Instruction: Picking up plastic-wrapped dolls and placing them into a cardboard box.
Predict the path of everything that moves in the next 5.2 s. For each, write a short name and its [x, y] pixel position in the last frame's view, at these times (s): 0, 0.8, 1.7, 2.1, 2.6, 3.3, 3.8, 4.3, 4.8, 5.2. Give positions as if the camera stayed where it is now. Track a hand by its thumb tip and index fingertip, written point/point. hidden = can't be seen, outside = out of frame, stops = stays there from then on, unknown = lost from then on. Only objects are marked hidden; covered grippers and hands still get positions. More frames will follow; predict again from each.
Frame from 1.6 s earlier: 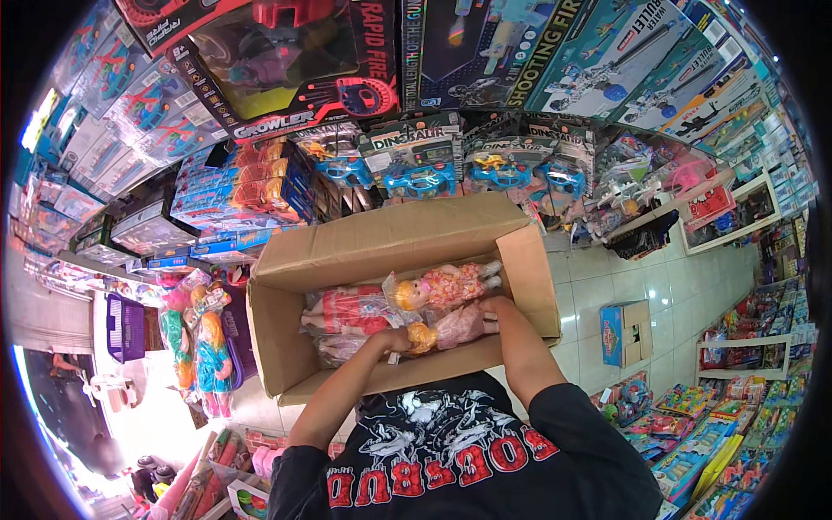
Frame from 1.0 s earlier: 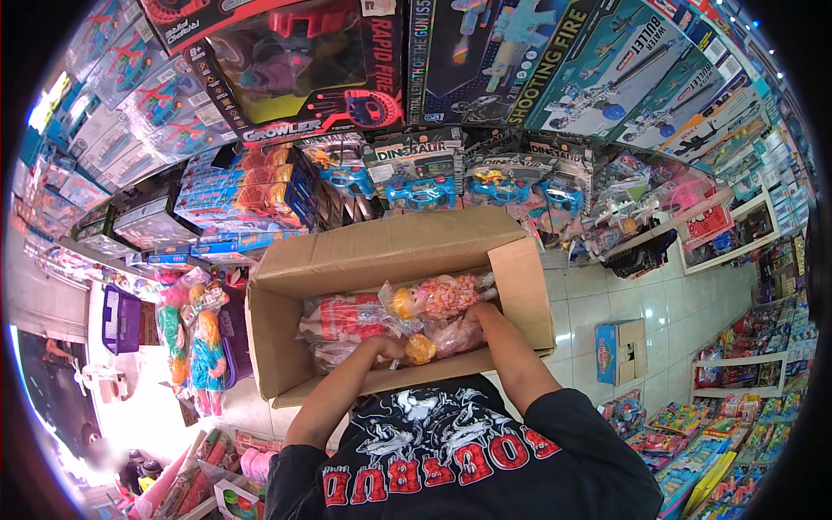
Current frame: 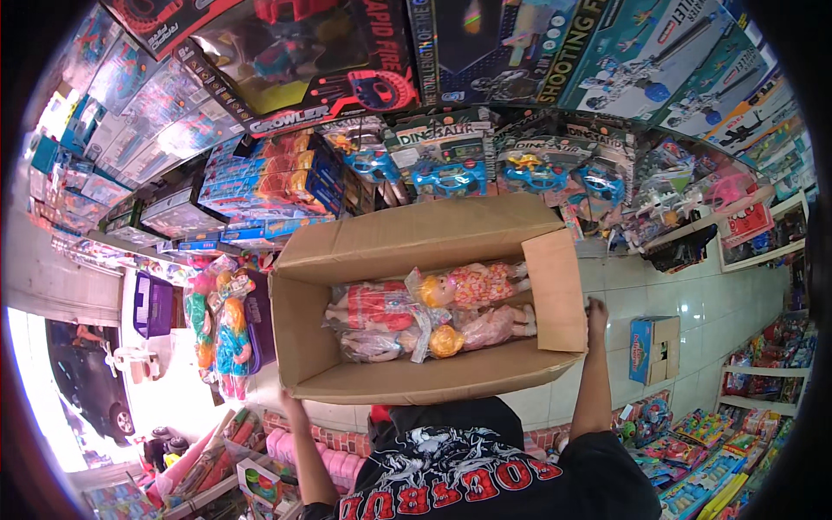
wrapped doll in green dress: [196, 313] [196, 313] [196, 313] [196, 313] [196, 313] [200, 312] [182, 319] [186, 329] [211, 347] [262, 407]
left hand: [294, 387]/[294, 380] [344, 413]/[349, 412] [334, 440]/[339, 441] [284, 411]/[289, 413] [253, 378]/[253, 375] [223, 344]/[224, 340] [198, 348]/[209, 344] [217, 360]/[227, 347] [228, 367]/[230, 346] [256, 393]/[260, 391]
right hand: [590, 292]/[586, 292] [456, 371]/[460, 368] [400, 387]/[410, 387] [373, 386]/[383, 389] [342, 365]/[346, 369] [225, 349]/[233, 337] [215, 352]/[235, 339] [221, 370]/[221, 352] [249, 388]/[263, 373] [285, 417]/[301, 399]

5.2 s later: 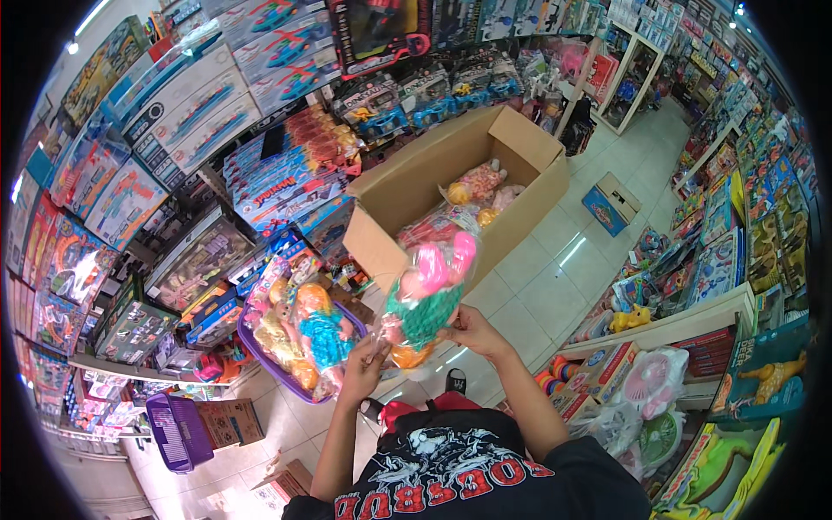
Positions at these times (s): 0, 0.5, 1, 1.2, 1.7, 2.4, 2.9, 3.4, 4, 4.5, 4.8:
wrapped doll in green dress: [424, 305] [483, 280] [465, 257] [434, 226] [432, 220] [452, 230] [451, 256] [450, 257] [447, 244] stops
left hand: [387, 351]/[390, 346] [413, 325]/[435, 315] [405, 283]/[415, 270] [396, 266]/[389, 248] [387, 246]/[386, 226] [422, 246]/[416, 241] [430, 261]/[427, 263] [431, 243]/[430, 244] [357, 227]/[359, 228] [421, 337]/[422, 345] [446, 391]/[456, 396]
right hand: [439, 331]/[437, 307] [515, 297]/[518, 277] [503, 277]/[491, 258] [489, 242]/[483, 220] [509, 174]/[514, 170] [472, 193]/[467, 191] [472, 231]/[464, 225] [474, 240]/[460, 231] [478, 179]/[469, 178] [565, 200]/[560, 201] [526, 297]/[532, 302]

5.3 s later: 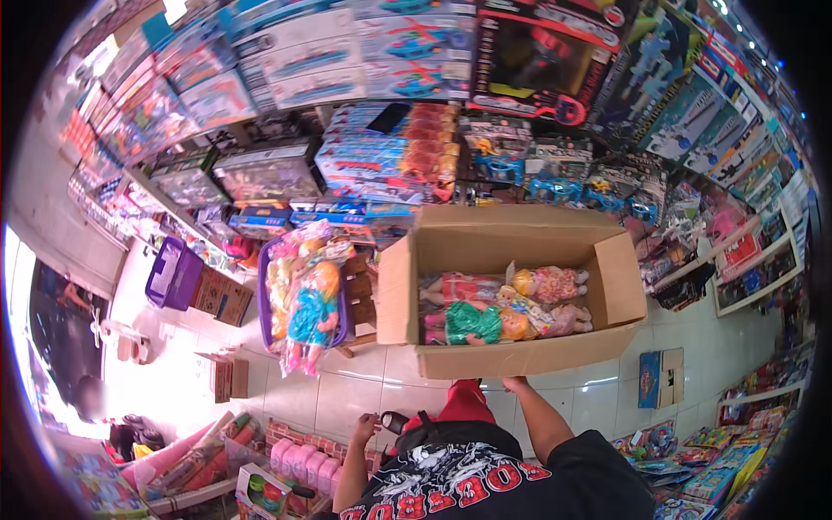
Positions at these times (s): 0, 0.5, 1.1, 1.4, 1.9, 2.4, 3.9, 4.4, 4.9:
wrapped doll in blue dress: [312, 313] [312, 313] [312, 313] [312, 313] [311, 313] [303, 316] [319, 359] [383, 397] [450, 418]
left hand: [377, 416]/[378, 419] [366, 477]/[370, 480] [327, 429]/[331, 431] [278, 379]/[283, 380] [285, 312]/[285, 310] [302, 321]/[303, 317] [316, 367]/[323, 352] [350, 415]/[370, 408] [378, 385]/[387, 359]
right hand: [497, 380]/[498, 380] [472, 415]/[477, 417] [419, 391]/[424, 394] [392, 336]/[393, 341] [356, 293]/[356, 294] [339, 319]/[346, 312] [355, 382]/[375, 378] [415, 405]/[426, 397] [484, 440]/[490, 424]

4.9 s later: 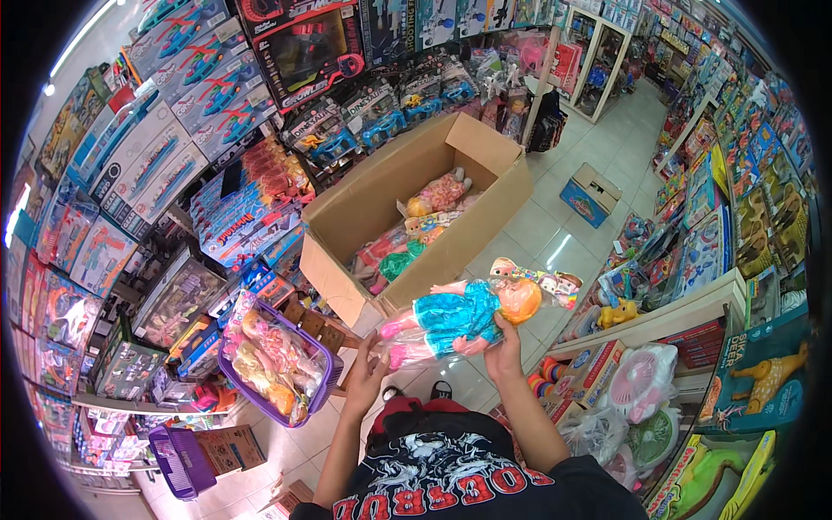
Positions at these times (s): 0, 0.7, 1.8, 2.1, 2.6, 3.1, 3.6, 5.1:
wrapped doll in blue dress: [456, 317] [398, 258] [383, 232] [374, 253] [380, 260] [386, 255] [382, 235] [382, 235]
left hand: [386, 356]/[375, 335] [342, 272]/[340, 262] [358, 256]/[344, 258] [363, 276]/[346, 275] [381, 282]/[366, 286] [377, 270]/[361, 279] [325, 298]/[326, 304] [420, 476]/[427, 476]
right hand: [500, 315]/[492, 304] [519, 246]/[511, 226] [408, 192]/[414, 194] [396, 211]/[403, 214] [414, 240]/[408, 220] [416, 237]/[406, 225] [501, 145]/[499, 141] [457, 347]/[463, 346]

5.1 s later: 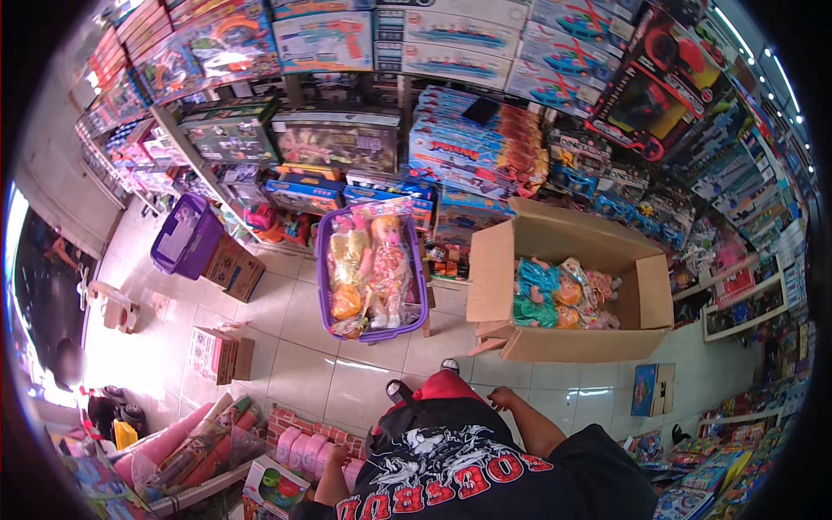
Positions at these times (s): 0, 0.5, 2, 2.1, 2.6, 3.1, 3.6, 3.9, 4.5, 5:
wrapped doll in gold dress: [347, 261] [347, 261] [286, 268] [285, 269] [319, 305] [424, 333] [513, 367] [529, 389] [547, 385] [574, 317]
left hand: [349, 444]/[353, 448] [321, 348]/[321, 345] [287, 289]/[305, 293] [289, 288]/[300, 287] [321, 315]/[327, 278] [388, 328]/[390, 293] [450, 384]/[454, 359] [468, 385]/[476, 366] [506, 339]/[509, 339] [539, 280]/[541, 283]
right hand: [485, 395]/[488, 398] [408, 316]/[406, 324] [284, 312]/[291, 307] [287, 321]/[291, 313] [370, 307]/[353, 295] [427, 362]/[441, 345] [496, 402]/[503, 381] [531, 434]/[536, 400] [617, 447]/[613, 405] [648, 364]/[634, 350]

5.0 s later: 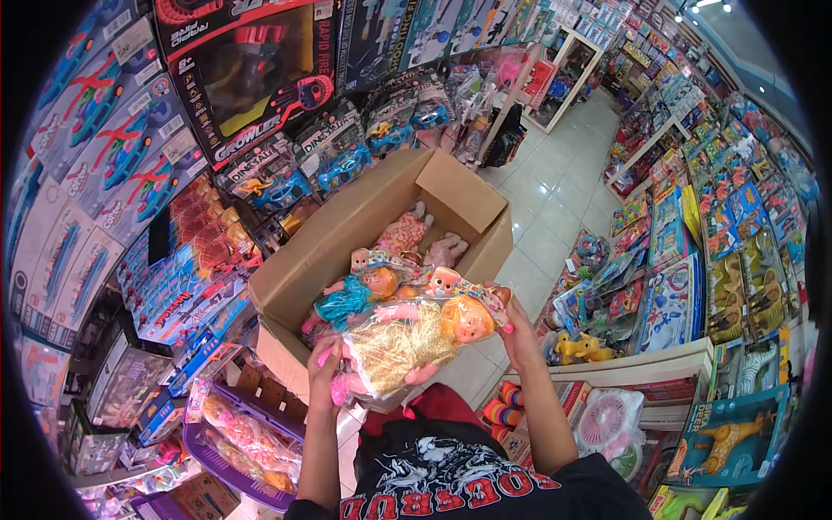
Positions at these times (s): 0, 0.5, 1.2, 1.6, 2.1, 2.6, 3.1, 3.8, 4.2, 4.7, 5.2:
wrapped doll in gold dress: [399, 343] [392, 301] [391, 252] [390, 256] [394, 251] [410, 236] stops
left hand: [336, 346]/[343, 339] [331, 317]/[335, 307] [384, 267]/[360, 251] [379, 260]/[361, 247] [370, 264]/[352, 250] [307, 416]/[301, 416] [415, 444]/[423, 446] [412, 488]/[415, 485] [411, 500]/[416, 496] [292, 518]/[291, 514] [266, 460]/[266, 460]
right hand: [519, 297]/[492, 287] [454, 251]/[454, 239] [405, 217]/[417, 198] [407, 230]/[411, 218] [397, 250]/[384, 233] [495, 189]/[489, 190] [481, 340]/[484, 342] [430, 357]/[433, 355] [440, 391]/[445, 389] [319, 398]/[322, 405] [266, 426]/[265, 424]

